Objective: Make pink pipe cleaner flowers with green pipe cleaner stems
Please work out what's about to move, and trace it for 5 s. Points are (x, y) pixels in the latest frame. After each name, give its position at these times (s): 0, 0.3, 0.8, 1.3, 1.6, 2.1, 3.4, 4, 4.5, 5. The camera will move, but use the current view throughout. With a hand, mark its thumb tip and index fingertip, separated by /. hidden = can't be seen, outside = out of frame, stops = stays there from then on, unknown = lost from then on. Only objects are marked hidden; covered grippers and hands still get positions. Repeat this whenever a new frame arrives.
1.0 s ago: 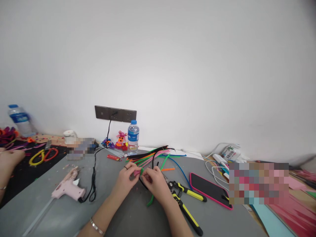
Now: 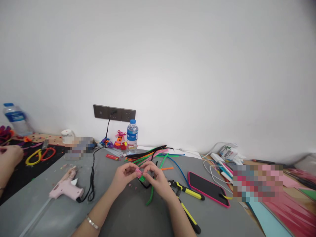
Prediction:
left hand: (140, 172)/(138, 171) (139, 170)/(138, 170) (142, 177)/(142, 168) (141, 174)/(139, 169) (141, 174)/(139, 167) (138, 171)/(139, 163) (140, 177)/(139, 165) (139, 174)/(140, 167) (142, 181)/(143, 166) (139, 173)/(140, 172)

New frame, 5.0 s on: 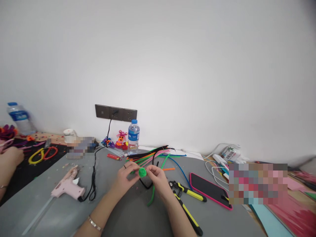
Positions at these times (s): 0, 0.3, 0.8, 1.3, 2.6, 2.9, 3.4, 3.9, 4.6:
pink and green pipe cleaner flower: (141, 172) (140, 169) (139, 167) (138, 166) (139, 168) (141, 169) (140, 170) (141, 173) (141, 174)
left hand: (141, 173)/(142, 172) (141, 172)/(138, 176) (140, 169)/(135, 174) (139, 170)/(137, 169) (140, 169)/(140, 167) (142, 171)/(142, 169) (140, 172)/(140, 170) (139, 176)/(140, 174) (137, 176)/(141, 176)
right hand: (144, 169)/(146, 174) (145, 169)/(144, 174) (144, 170)/(145, 175) (143, 171)/(144, 177) (142, 173)/(143, 170) (142, 174)/(142, 170) (142, 172)/(142, 165) (142, 175)/(141, 170) (142, 175)/(141, 173)

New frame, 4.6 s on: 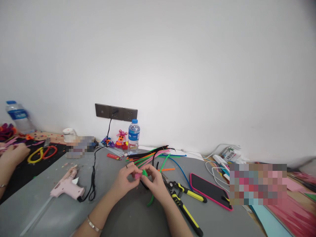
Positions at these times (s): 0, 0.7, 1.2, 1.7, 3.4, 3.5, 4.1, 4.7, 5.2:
pink and green pipe cleaner flower: (141, 174) (142, 171) (140, 171) (141, 170) (147, 179) (146, 180) (146, 178) (139, 165) (140, 169)
pale pink hot glue gun: (68, 185) (68, 185) (68, 185) (68, 185) (68, 185) (64, 186) (76, 175) (167, 172) (165, 183)
left hand: (137, 177)/(141, 176) (143, 175)/(142, 167) (141, 175)/(140, 171) (142, 175)/(139, 171) (144, 178)/(144, 176) (147, 185)/(147, 181) (147, 183)/(145, 178) (139, 168)/(138, 164) (138, 168)/(140, 168)
right hand: (142, 175)/(141, 173) (144, 170)/(144, 174) (143, 170)/(142, 173) (142, 171)/(140, 170) (82, 198)/(77, 194) (60, 212)/(65, 185) (76, 186)/(86, 160) (166, 176)/(157, 176) (164, 190)/(156, 191)

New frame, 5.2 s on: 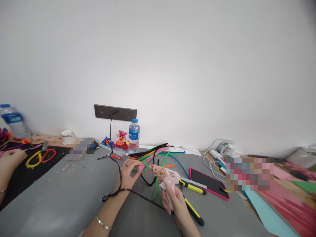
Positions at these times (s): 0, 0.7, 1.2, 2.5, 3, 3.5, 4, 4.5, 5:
pale pink hot glue gun: (167, 178) (166, 180) (166, 180) (167, 181) (169, 171) (76, 173) (73, 183) (75, 186) (75, 186)
right hand: (167, 184)/(159, 186) (166, 186)/(159, 190) (165, 187)/(159, 192) (165, 189)/(158, 193) (172, 177)/(161, 187) (74, 178)/(81, 174) (77, 204)/(84, 170) (138, 182)/(135, 175) (182, 198)/(181, 199)

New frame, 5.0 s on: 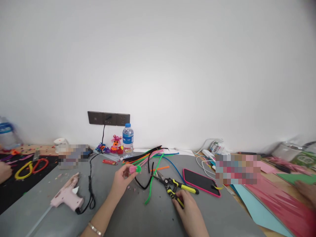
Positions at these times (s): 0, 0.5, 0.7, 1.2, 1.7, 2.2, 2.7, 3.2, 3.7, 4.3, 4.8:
yellow and black pliers: (174, 188) (176, 193) (176, 185) (163, 176) (157, 181) (157, 181) (157, 181) stops
right hand: (175, 200)/(176, 200) (176, 205)/(177, 206) (177, 190)/(171, 195) (160, 189)/(158, 189) (157, 195)/(154, 192) (156, 195)/(154, 194) (157, 195)/(153, 190) (157, 196)/(152, 189) (157, 195)/(153, 196) (157, 194)/(157, 200) (157, 193)/(156, 199)

